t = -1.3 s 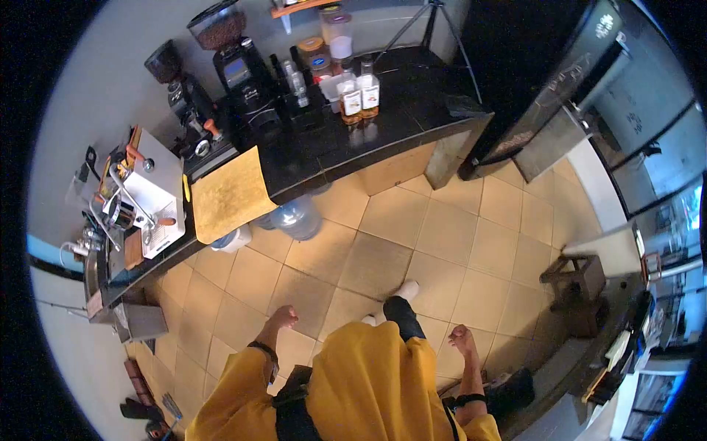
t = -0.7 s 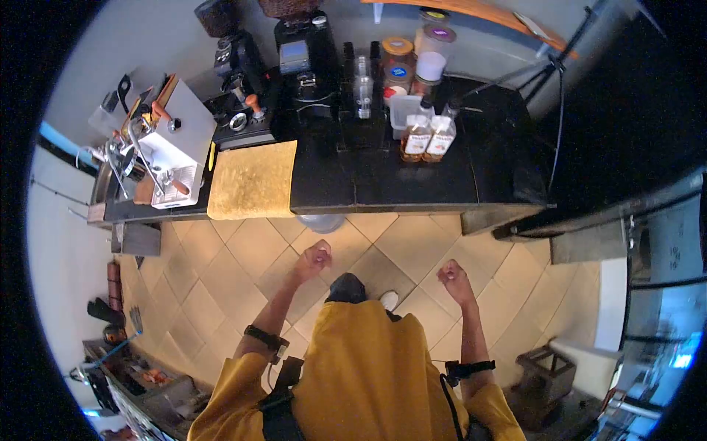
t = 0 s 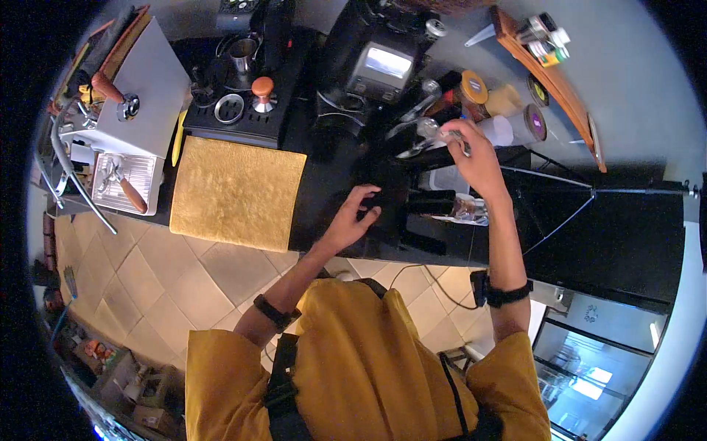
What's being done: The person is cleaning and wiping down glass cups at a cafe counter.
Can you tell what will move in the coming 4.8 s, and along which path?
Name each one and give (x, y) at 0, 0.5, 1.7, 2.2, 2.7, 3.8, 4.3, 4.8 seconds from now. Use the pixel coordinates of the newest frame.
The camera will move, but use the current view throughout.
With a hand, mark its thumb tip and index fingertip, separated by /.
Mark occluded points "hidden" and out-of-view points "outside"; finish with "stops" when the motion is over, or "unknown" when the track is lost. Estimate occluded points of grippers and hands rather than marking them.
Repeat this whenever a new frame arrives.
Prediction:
clear plastic cup: hidden (409, 127) (463, 120) (374, 165) (325, 163) (365, 162) (367, 176) (326, 175)
clear plastic cup: hidden hidden (410, 117) (409, 125) (408, 130) (435, 153) (379, 178) (337, 174)
left hand: (377, 211)/(377, 189) (360, 206)/(362, 183) (367, 171)/(367, 142) (328, 146)/(350, 134) (274, 156)/(299, 143) (323, 142)/(344, 137) (332, 156)/(350, 149) (285, 162)/(310, 152)
right hand: (450, 141)/(447, 132) (429, 136)/(404, 125) (463, 144)/(445, 97) (409, 136)/(393, 112) (423, 141)/(396, 127) (443, 175)/(408, 120) (409, 129)/(399, 115) (411, 129)/(405, 121)

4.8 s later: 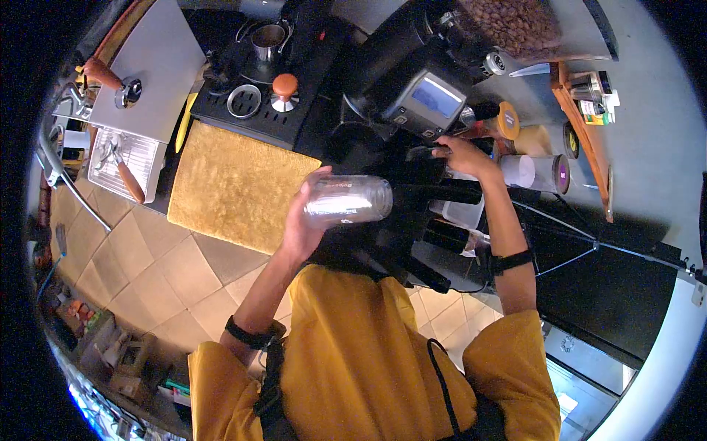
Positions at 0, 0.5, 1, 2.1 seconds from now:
clear plastic cup: (344, 201) (344, 202) (355, 200) (380, 200)
clear plastic cup: (355, 200) (355, 201) (366, 200) (391, 202)
clear plastic cup: (424, 153) (423, 152) (425, 153) (507, 219)
left hand: (302, 183)/(329, 169) (303, 182)/(328, 170) (315, 179)/(339, 167) (349, 179)/(370, 165)
right hand: (437, 155)/(431, 144) (430, 160)/(412, 148) (430, 161)/(412, 148) (464, 238)/(438, 175)

